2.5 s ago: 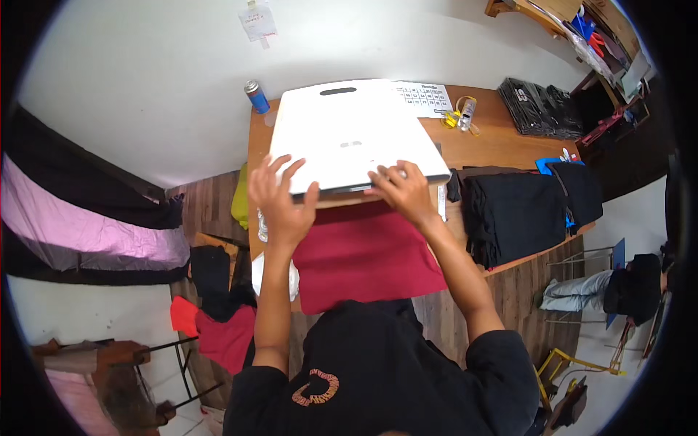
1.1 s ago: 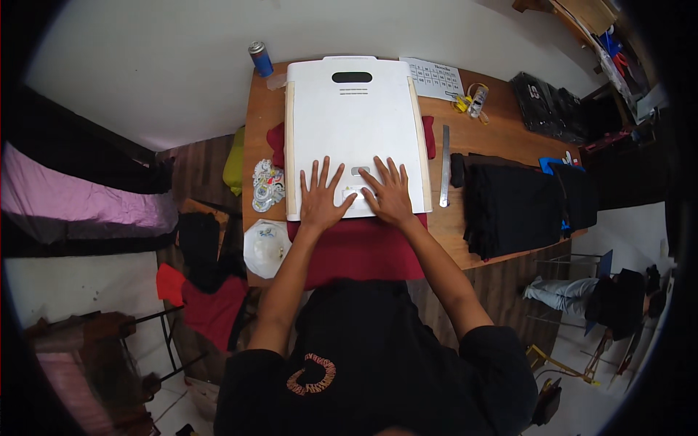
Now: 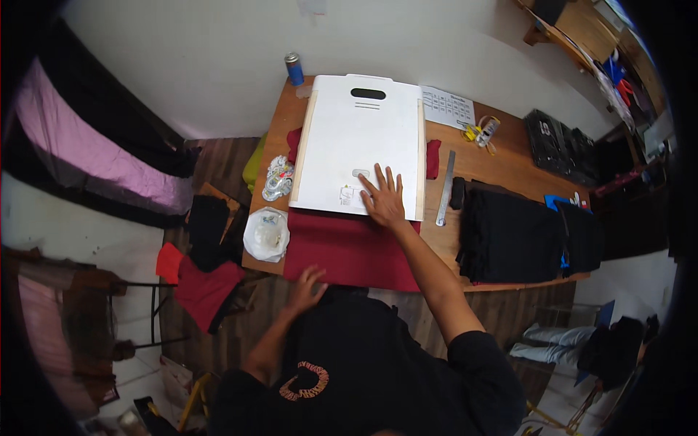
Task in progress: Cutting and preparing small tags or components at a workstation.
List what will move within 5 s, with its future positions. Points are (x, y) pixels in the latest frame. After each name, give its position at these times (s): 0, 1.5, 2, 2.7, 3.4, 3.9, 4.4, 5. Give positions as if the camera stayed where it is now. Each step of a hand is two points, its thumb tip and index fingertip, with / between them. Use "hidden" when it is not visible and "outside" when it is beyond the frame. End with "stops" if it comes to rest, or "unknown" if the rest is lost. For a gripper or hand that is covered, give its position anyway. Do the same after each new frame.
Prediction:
white paper bowl of scraps: (266, 234) (278, 236) (284, 241) (333, 189) (344, 182) stops
black thread snips: hidden hidden hidden (289, 246) (290, 246) (315, 263) (331, 274) (341, 293)
left hand: (321, 285)/(318, 271) (271, 250)/(264, 245) (272, 261)/(268, 247) (264, 245)/(263, 234) (273, 278)/(277, 261) (285, 255)/(296, 239) (283, 257)/(289, 247) (286, 196)/(279, 181)
right hand: (360, 189)/(359, 170) (399, 216)/(408, 202) (307, 261)/(313, 258) (365, 226)/(368, 220) (293, 254)/(306, 253) (316, 275)/(323, 278) (331, 288)/(335, 291) (341, 306)/(345, 308)

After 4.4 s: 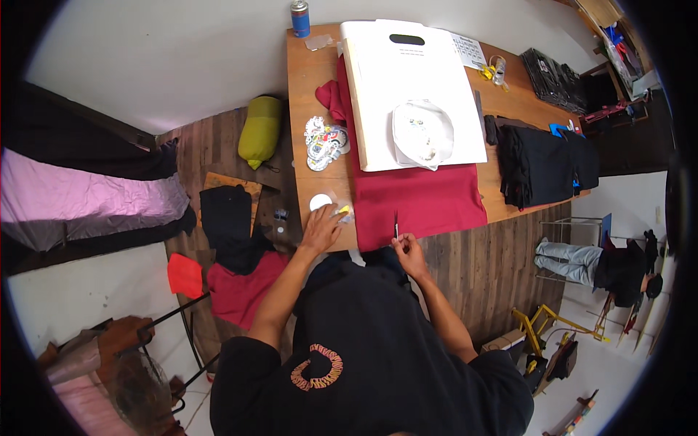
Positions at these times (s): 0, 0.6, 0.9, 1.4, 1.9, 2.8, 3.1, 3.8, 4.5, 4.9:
black thread snips: (396, 227) (413, 243) (420, 256) (421, 250) (414, 240) (429, 201) (444, 181) (466, 146) (468, 163) (466, 167)
yellow tent print on clear film: (344, 210) (344, 210) (344, 210) (344, 210) (343, 209) (418, 174) (461, 167) (498, 159) (519, 141) (529, 141)
round colourful printed transfer: (318, 158) (322, 152) (328, 146) (325, 160) stops
left hand: (335, 223)/(339, 211) (322, 157)/(310, 142) (330, 154)/(318, 137) (318, 172)/(311, 159) (337, 216)/(335, 200) (370, 189)/(371, 177) (394, 175)/(388, 162) (424, 172)/(420, 159) (427, 159)/(421, 143) (432, 157)/(423, 139)
right hand: (390, 239)/(394, 241) (407, 254)/(410, 255) (412, 268)/(415, 269) (415, 262)/(418, 263) (408, 252)/(412, 253) (420, 216)/(415, 214) (427, 191)/(422, 185) (435, 153)/(433, 155) (456, 170)/(440, 173) (454, 174)/(439, 182)

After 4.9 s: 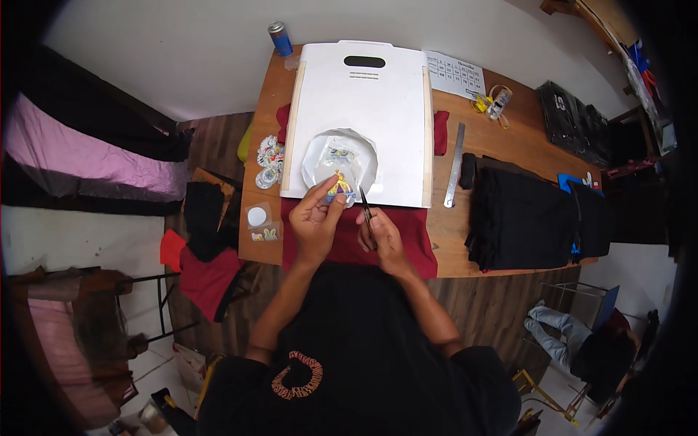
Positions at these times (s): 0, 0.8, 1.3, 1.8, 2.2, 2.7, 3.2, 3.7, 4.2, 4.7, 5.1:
yellow tent print on clear film: (341, 187) (350, 190) (351, 188) (350, 191) (350, 190) (352, 193) (353, 195) (353, 197) (355, 197) stops
left hand: (338, 192)/(333, 172) (346, 198)/(340, 176) (347, 196)/(342, 173) (346, 197)/(339, 174) (346, 198)/(342, 177) (348, 200)/(344, 176) stops

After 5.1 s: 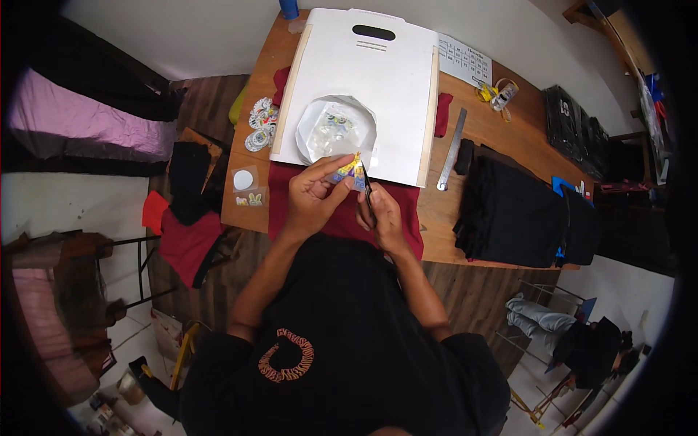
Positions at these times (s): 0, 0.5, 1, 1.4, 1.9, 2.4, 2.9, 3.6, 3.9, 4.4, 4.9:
black thread snips: (369, 191) (369, 192) (369, 193) (368, 194) (365, 196) (364, 199) (358, 210) (361, 223) stops
yellow tent print on clear film: (351, 172) (352, 174) (353, 176) (352, 177) (351, 179) (351, 176) (349, 188) (354, 201) (357, 205) (360, 207) (360, 200)
right hand: (373, 187)/(356, 196) (374, 186)/(356, 197) (373, 187)/(357, 196) (373, 187)/(357, 197) (370, 189)/(354, 199) (370, 188)/(351, 196) (366, 196)/(346, 207) (366, 204)/(345, 212) (371, 210)/(342, 206) (370, 207)/(345, 219) (366, 202)/(341, 190)

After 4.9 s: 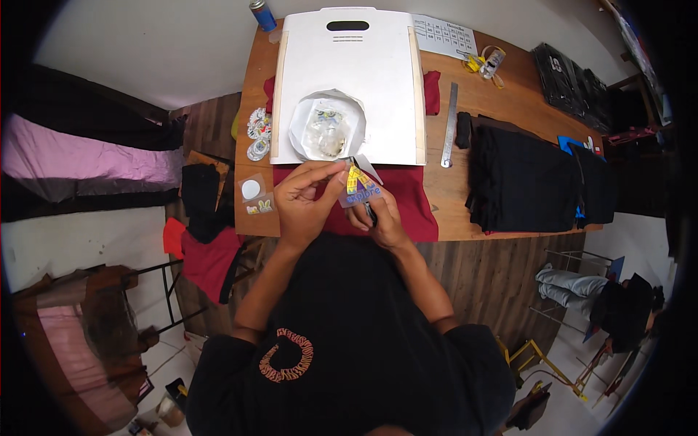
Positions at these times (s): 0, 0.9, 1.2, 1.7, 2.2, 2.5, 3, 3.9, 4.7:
black thread snips: (369, 207) (367, 198) (363, 192) (361, 188) (360, 185) (368, 201) (368, 203) (364, 204) (361, 209)
yellow tent print on clear film: (360, 185) (345, 176) (343, 177) (342, 178) (342, 178) (353, 174) (359, 177) stops
left hand: (336, 173)/(336, 157) (327, 159)/(333, 143) (328, 160)/(333, 144) (326, 160)/(331, 144) (326, 160)/(331, 144) (331, 163)/(334, 145) (334, 168)/(336, 151) (337, 169)/(334, 148) (330, 173)/(329, 152)
right hand: (367, 187)/(341, 180) (368, 179)/(349, 193) (367, 181)/(352, 197) (366, 182)/(352, 198) (366, 182)/(352, 197) (369, 182)/(350, 194) (368, 178)/(341, 185) (367, 180)/(340, 188) (363, 185)/(342, 197)

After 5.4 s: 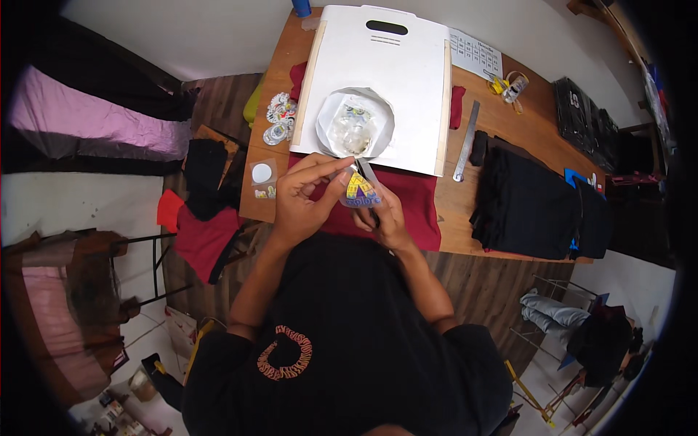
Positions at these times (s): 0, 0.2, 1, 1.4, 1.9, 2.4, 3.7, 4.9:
black thread snips: (371, 209) (363, 195) (343, 182) (369, 172) (388, 178) stops
yellow tent print on clear film: (359, 189) (347, 188) (320, 175) (345, 165) (363, 173) (366, 175) (359, 177) (356, 174)
left hand: (339, 175)/(343, 154) (331, 169)/(330, 151) (310, 163)/(318, 141) (335, 152)/(341, 135) (357, 160)/(362, 141) (362, 161)/(366, 142) (357, 164)/(362, 139) (353, 163)/(354, 147)
right hand: (375, 190)/(347, 181) (369, 184)/(342, 181) (352, 180)/(331, 186) (379, 170)/(361, 185) (397, 175)/(378, 191) (400, 179)/(379, 191) (401, 181)/(386, 196) (400, 184)/(386, 198)

